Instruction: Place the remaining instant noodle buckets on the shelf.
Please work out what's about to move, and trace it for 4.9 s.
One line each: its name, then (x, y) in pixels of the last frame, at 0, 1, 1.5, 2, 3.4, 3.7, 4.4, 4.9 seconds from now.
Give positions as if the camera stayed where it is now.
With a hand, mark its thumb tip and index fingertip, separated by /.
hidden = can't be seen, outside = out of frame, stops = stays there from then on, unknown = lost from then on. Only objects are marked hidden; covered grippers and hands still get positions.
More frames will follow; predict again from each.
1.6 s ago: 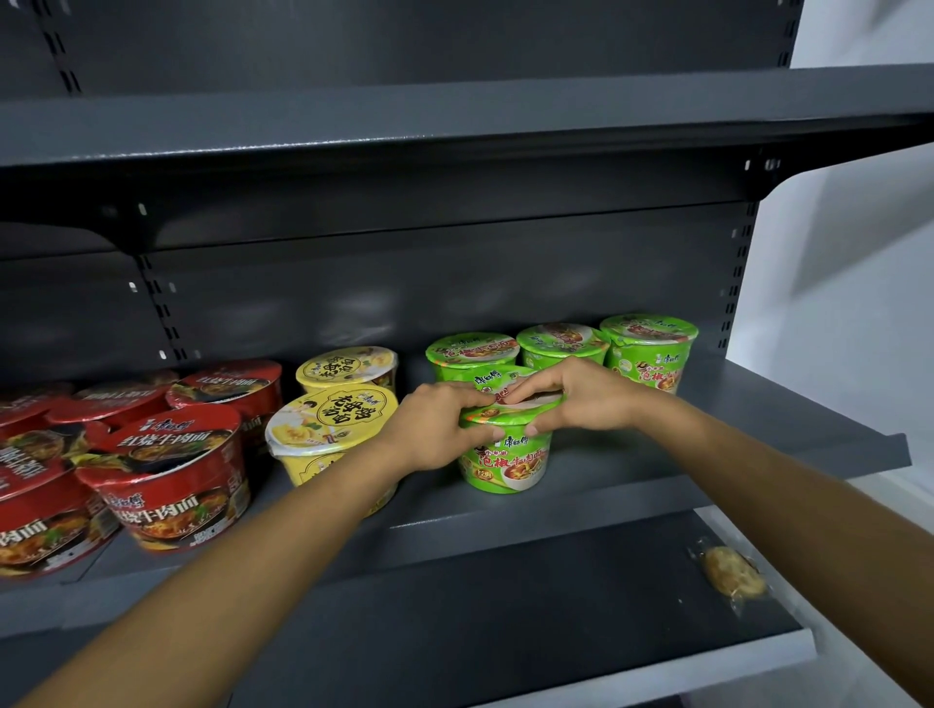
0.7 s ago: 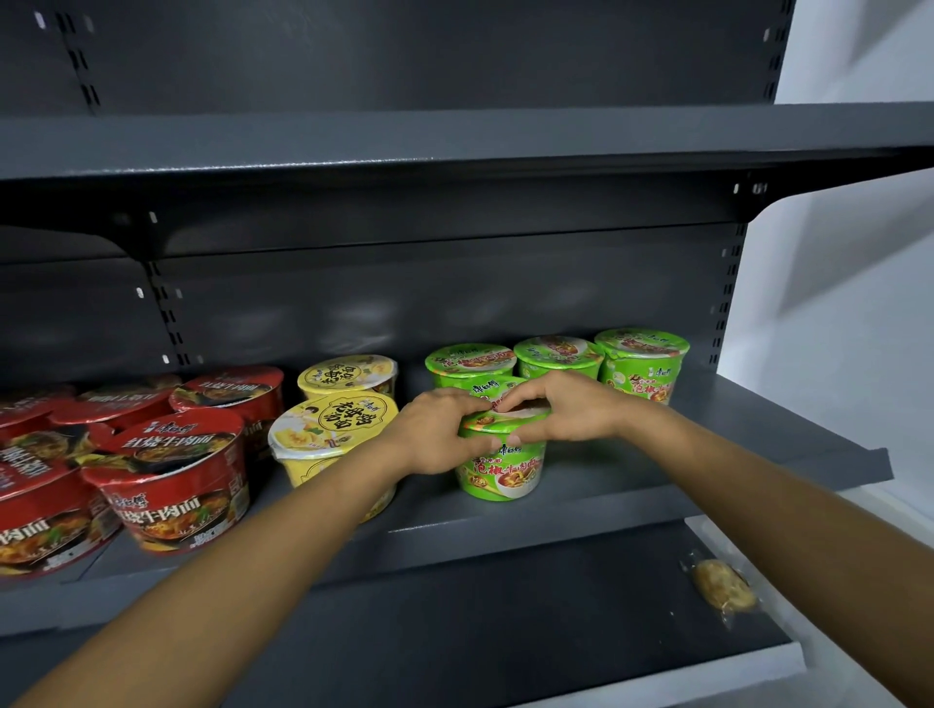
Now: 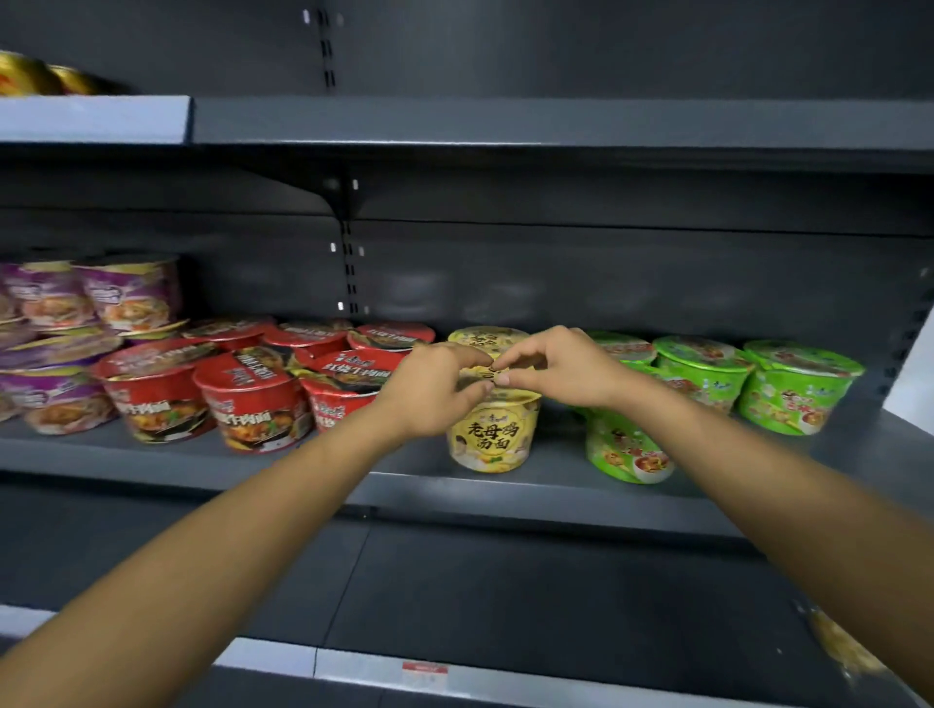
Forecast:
left hand: (489, 381)/(494, 357) outside outside outside outside outside outside outside
right hand: (493, 380)/(490, 369) outside outside outside outside outside outside outside

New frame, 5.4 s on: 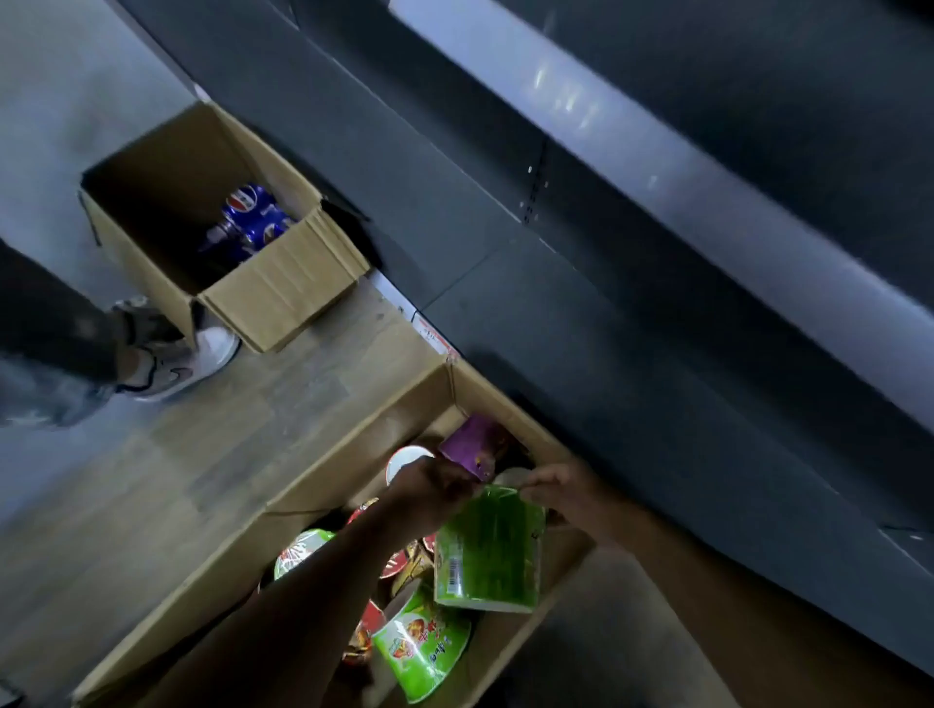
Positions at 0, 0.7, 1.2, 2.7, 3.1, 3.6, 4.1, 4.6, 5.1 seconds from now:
green instant noodle bucket: (489, 549) outside hidden hidden hidden hidden hidden hidden hidden
left hand: (492, 483)/(492, 488) (877, 615)/(915, 642) unknown
right hand: (519, 496)/(509, 492) outside/(922, 658) unknown

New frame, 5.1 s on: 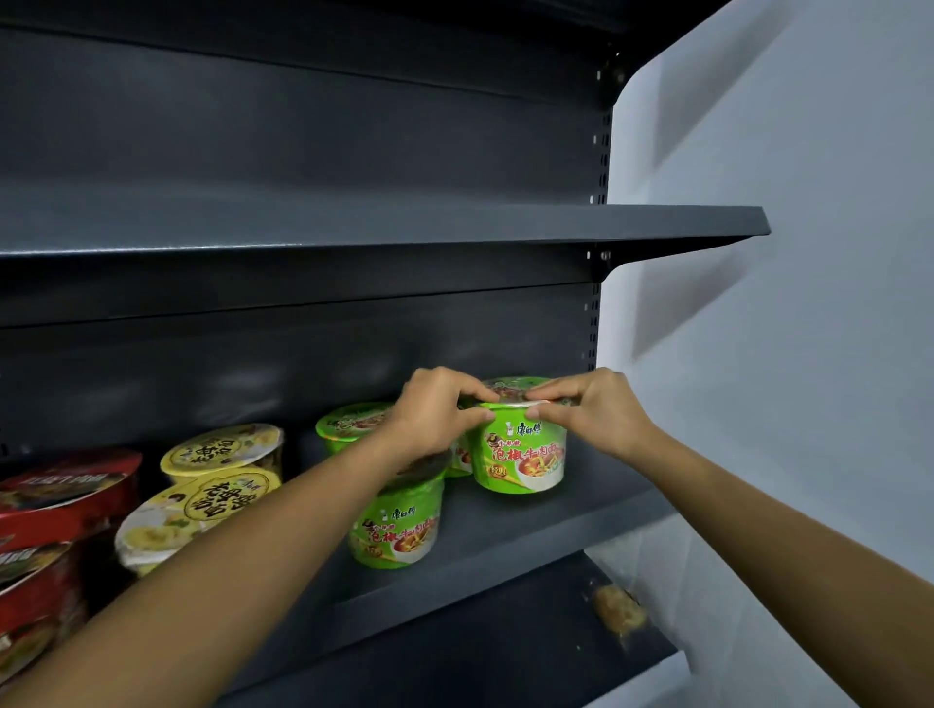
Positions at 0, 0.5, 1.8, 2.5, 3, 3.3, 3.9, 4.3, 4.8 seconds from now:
green instant noodle bucket: (518, 438) (491, 479) (481, 480) (484, 479) (484, 482) (483, 481) (480, 480) stops
left hand: (494, 415)/(497, 395) (462, 457)/(462, 434) (459, 459)/(456, 431) (473, 462)/(464, 435) (495, 466)/(491, 451) (493, 467)/(489, 452) (459, 466)/(471, 441) (455, 468)/(469, 440) (448, 457)/(453, 435)
right hand: (530, 414)/(529, 395) (515, 463)/(512, 443) (509, 469)/(506, 451) (514, 469)/(503, 450) (514, 468)/(504, 448) (514, 468)/(501, 450) (524, 467)/(507, 455) (522, 467)/(507, 454) (471, 437)/(463, 436)

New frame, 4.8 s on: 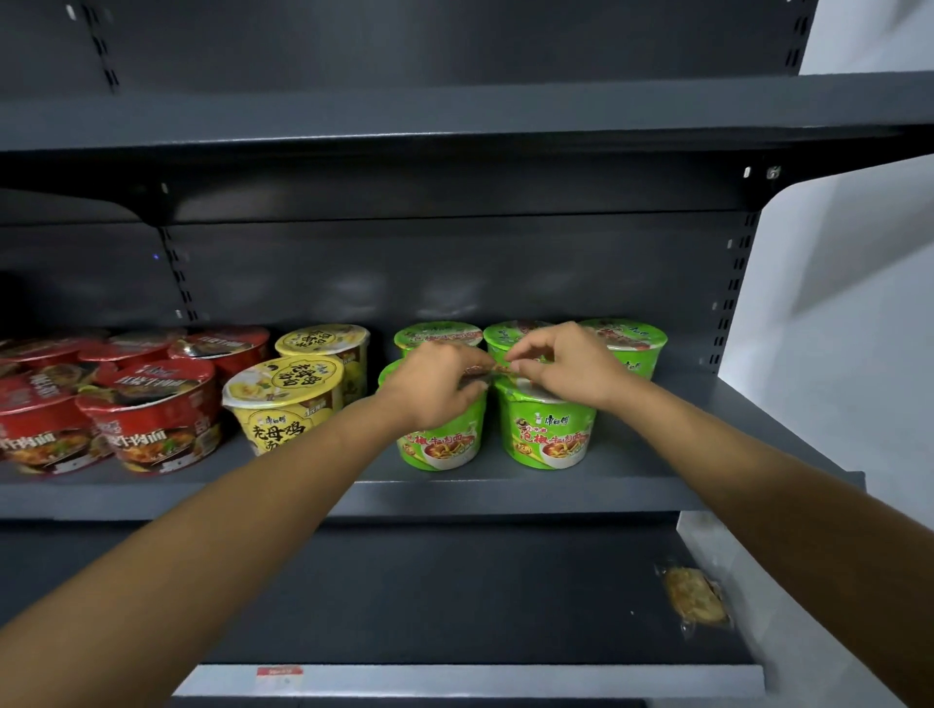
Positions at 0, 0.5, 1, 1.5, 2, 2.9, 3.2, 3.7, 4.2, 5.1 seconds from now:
left hand: (482, 379)/(497, 359) (291, 403)/(304, 397) outside outside outside outside unknown
right hand: (510, 364)/(503, 362) (295, 400)/(288, 396) outside outside outside outside outside outside outside outside

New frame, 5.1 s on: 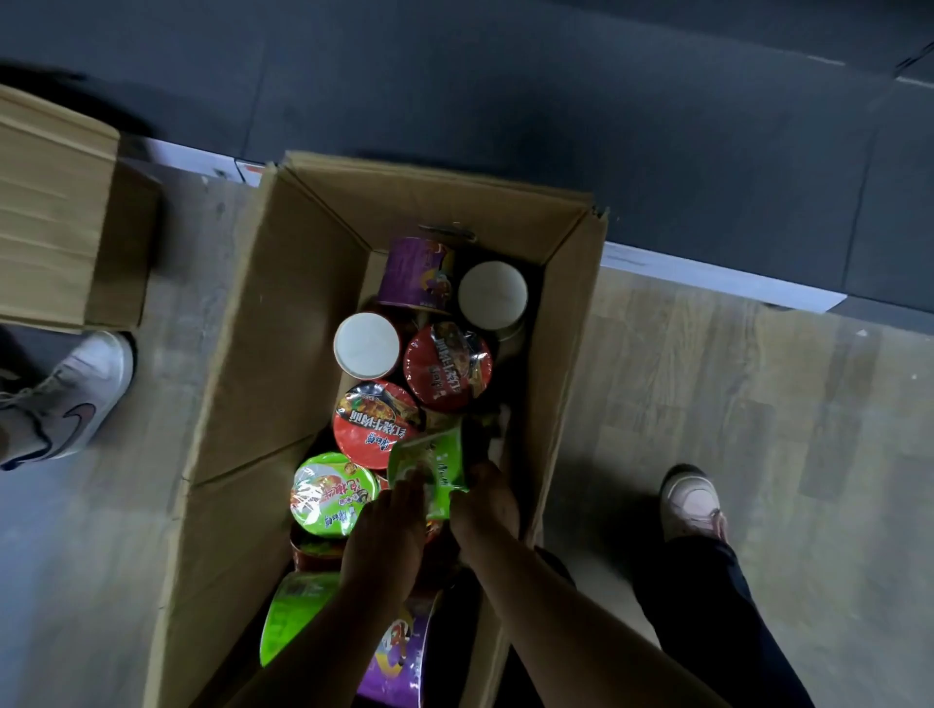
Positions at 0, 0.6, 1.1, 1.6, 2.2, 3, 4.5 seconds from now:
green instant noodle bucket: (430, 470) (422, 510) (495, 533) hidden hidden hidden hidden
left hand: (397, 562)/(417, 500) (417, 479)/(435, 434) (477, 465)/(531, 420) unknown
right hand: (467, 485)/(468, 470) (448, 466)/(424, 448) (550, 440)/(515, 421) unknown

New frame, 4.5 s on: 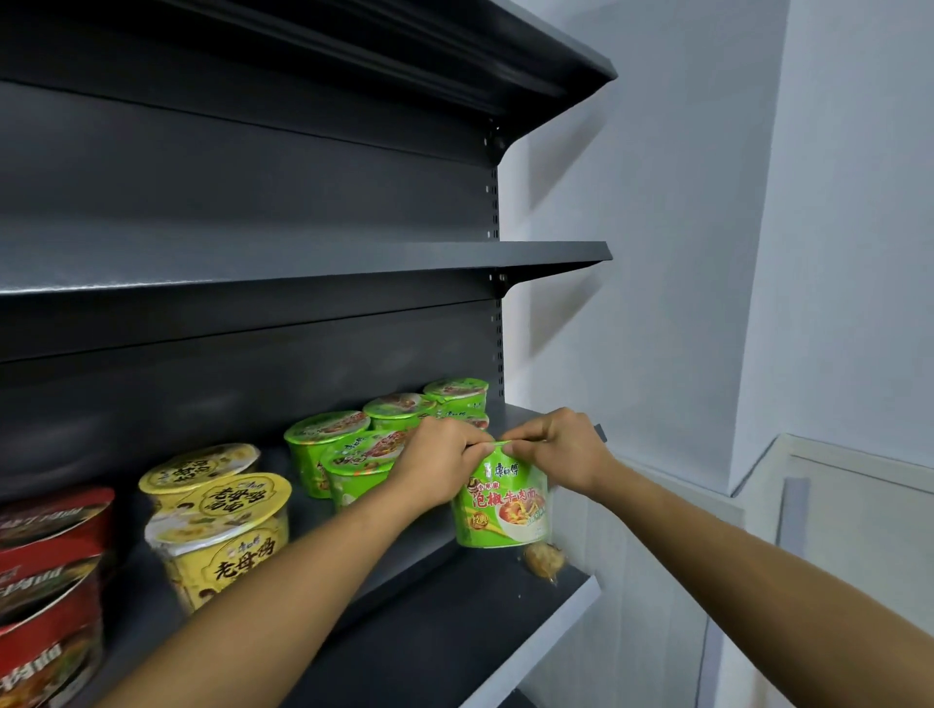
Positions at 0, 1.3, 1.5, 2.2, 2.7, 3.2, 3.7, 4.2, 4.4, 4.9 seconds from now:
green instant noodle bucket: (501, 496) (540, 428) (534, 425) (521, 424) stops
left hand: (493, 439)/(498, 446) (527, 409)/(528, 400) (526, 407)/(523, 395) (497, 415)/(487, 399) stops
right hand: (507, 445)/(499, 441) (547, 415)/(539, 404) (542, 414)/(533, 403) (530, 419)/(516, 403) stops

